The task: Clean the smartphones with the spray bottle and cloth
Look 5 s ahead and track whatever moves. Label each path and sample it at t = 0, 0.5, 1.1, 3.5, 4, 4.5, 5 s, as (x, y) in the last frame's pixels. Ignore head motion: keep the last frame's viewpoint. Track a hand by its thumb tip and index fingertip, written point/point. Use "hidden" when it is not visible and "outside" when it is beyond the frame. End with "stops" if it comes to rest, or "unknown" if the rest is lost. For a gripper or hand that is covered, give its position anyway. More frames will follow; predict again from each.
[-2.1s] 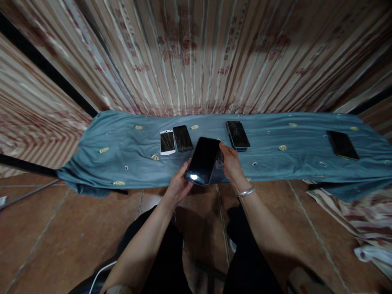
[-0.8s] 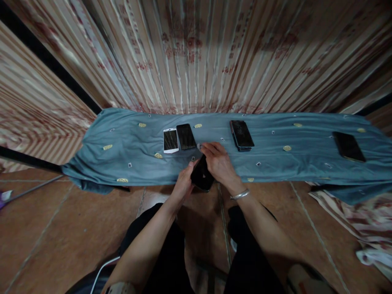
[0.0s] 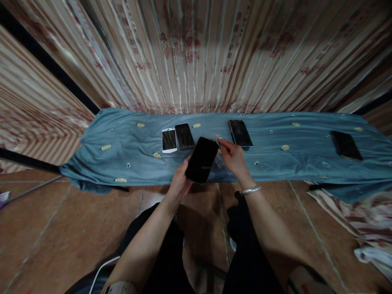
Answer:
black smartphone: (202, 160) (195, 154) (184, 148) (204, 164) (210, 174) (210, 177) (208, 177)
small grey cleaning cloth: (219, 145) (209, 153) (203, 155) (224, 163) (235, 165) (234, 164) hidden
left hand: (189, 158)/(195, 155) (186, 158)/(187, 149) (177, 154)/(176, 146) (194, 160)/(201, 162) (203, 167)/(204, 168) (204, 169)/(206, 170) (202, 169)/(203, 174)
right hand: (221, 147)/(214, 141) (210, 152)/(204, 147) (205, 163)/(198, 158) (221, 146)/(219, 153) (222, 146)/(217, 152) (219, 152)/(219, 156) (215, 152)/(216, 155)

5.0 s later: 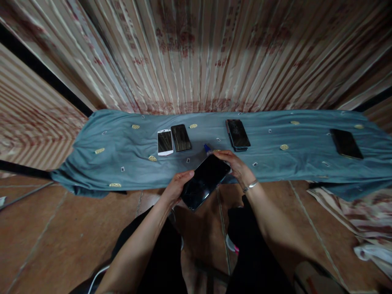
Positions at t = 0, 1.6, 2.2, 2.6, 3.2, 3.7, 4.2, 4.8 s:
black smartphone: (205, 180) (187, 158) (186, 158) (185, 153) (191, 155) (195, 154) (199, 155) (202, 154)
small grey cleaning cloth: hidden (209, 189) (209, 186) (211, 183) (210, 180) (210, 177) (214, 177) (215, 175)
left hand: (198, 173)/(200, 177) (181, 154)/(184, 157) unknown
right hand: (211, 154)/(212, 158) (196, 172)/(198, 183) (197, 169)/(195, 179) (199, 168)/(199, 172) (205, 168)/(198, 164) (203, 162)/(202, 161) (206, 163)/(207, 160) (208, 161)/(210, 159)

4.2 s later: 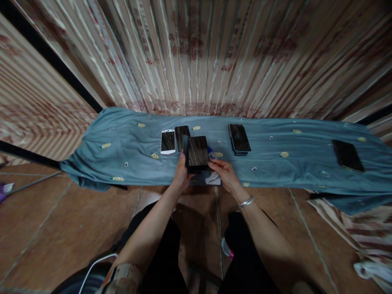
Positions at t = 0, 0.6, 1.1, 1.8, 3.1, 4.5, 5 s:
teal phone case: (186, 151) (184, 153) (177, 151) (185, 152) (210, 176) (203, 161) (196, 154)
small grey cleaning cloth: (213, 178) (214, 177) (209, 178) hidden (215, 156) (211, 159) (197, 175)
left hand: (183, 154)/(187, 148) (176, 152)/(180, 146) (168, 150)/(172, 143) (173, 151)/(187, 149) (205, 166)/(214, 163) (196, 159)/(202, 152) (185, 153)/(192, 150)
right hand: (206, 164)/(208, 162) (209, 162)/(210, 161) (204, 162)/(205, 166) (213, 163)/(210, 162) (218, 161)/(208, 154) (215, 165)/(206, 159) (201, 180)/(192, 176)

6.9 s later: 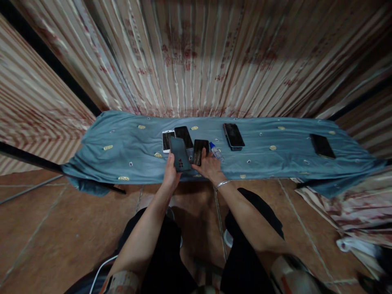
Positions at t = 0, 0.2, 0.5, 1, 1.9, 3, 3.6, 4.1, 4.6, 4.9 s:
black smartphone: (200, 152) (200, 151) (200, 148) (207, 142) (224, 140) (208, 149) (205, 153) (210, 159) (212, 161) (213, 162)
teal phone case: (179, 154) (179, 155) (181, 154) (199, 151) (207, 150) (213, 146) stops
small grey cleaning cloth: hidden hidden hidden (213, 165) (221, 168) (211, 174) (221, 155) (208, 152) (198, 161) (208, 150)
left hand: (173, 152)/(178, 148) (174, 153)/(177, 148) (176, 153)/(178, 148) (192, 150)/(195, 148) (204, 151)/(197, 143) (198, 146)/(202, 147) (193, 151)/(203, 149) (196, 153)/(209, 152) unknown
right hand: (191, 164)/(205, 148) (191, 162)/(205, 149) (195, 158)/(207, 151) (207, 150)/(207, 150) (217, 153)/(215, 149) (203, 165)/(205, 157) (226, 151)/(222, 151) (204, 166)/(202, 152) (200, 175)/(193, 161) (209, 162)/(203, 148)

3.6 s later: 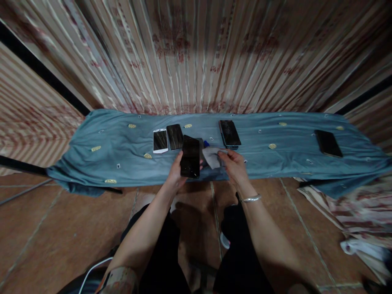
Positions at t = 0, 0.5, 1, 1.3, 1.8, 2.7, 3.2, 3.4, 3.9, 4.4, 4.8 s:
black smartphone: (190, 156) (196, 164) (197, 167) (198, 169) (201, 167) (192, 157) (186, 155) (185, 156) (186, 157) stops
small grey cleaning cloth: (212, 157) (197, 154) (187, 164) (199, 151) (203, 148) (201, 156) (197, 166) (197, 167) (198, 171) (190, 170) (190, 170)
left hand: (183, 152)/(194, 150) (186, 155)/(201, 153) unknown
right hand: (218, 153)/(214, 152) (193, 169)/(192, 153) (189, 179)/(181, 164) (200, 164)/(192, 149) (206, 156)/(203, 140) (203, 163)/(197, 151) (199, 171)/(192, 161) (201, 173)/(192, 165) (201, 173)/(193, 167) (193, 175)/(185, 171) (192, 176)/(183, 171)

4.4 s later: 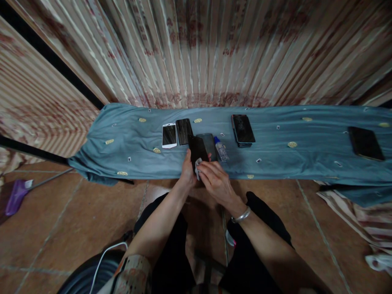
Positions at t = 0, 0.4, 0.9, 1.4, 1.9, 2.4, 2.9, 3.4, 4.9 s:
black smartphone: (198, 154) (197, 152) (210, 159) (216, 167) (213, 160) (209, 157) (208, 158) (208, 159) (202, 155)
small grey cleaning cloth: (198, 167) (198, 167) (211, 155) (217, 151) (220, 150) (217, 152) (215, 152) (212, 152) (207, 158)
left hand: (189, 148)/(206, 149) (191, 146)/(204, 153) (205, 151)/(214, 149) (215, 158)/(219, 153) (212, 155)/(215, 148) (206, 152)/(211, 146) (204, 151)/(211, 146) (203, 152)/(214, 149) (196, 149)/(204, 150)
right hand: (201, 172)/(193, 167) (200, 173)/(191, 167) (211, 159)/(207, 153) (220, 152)/(217, 138) (223, 153)/(219, 140) (221, 156)/(215, 144) (218, 159)/(212, 147) (215, 159)/(208, 145) (210, 167)/(202, 153)

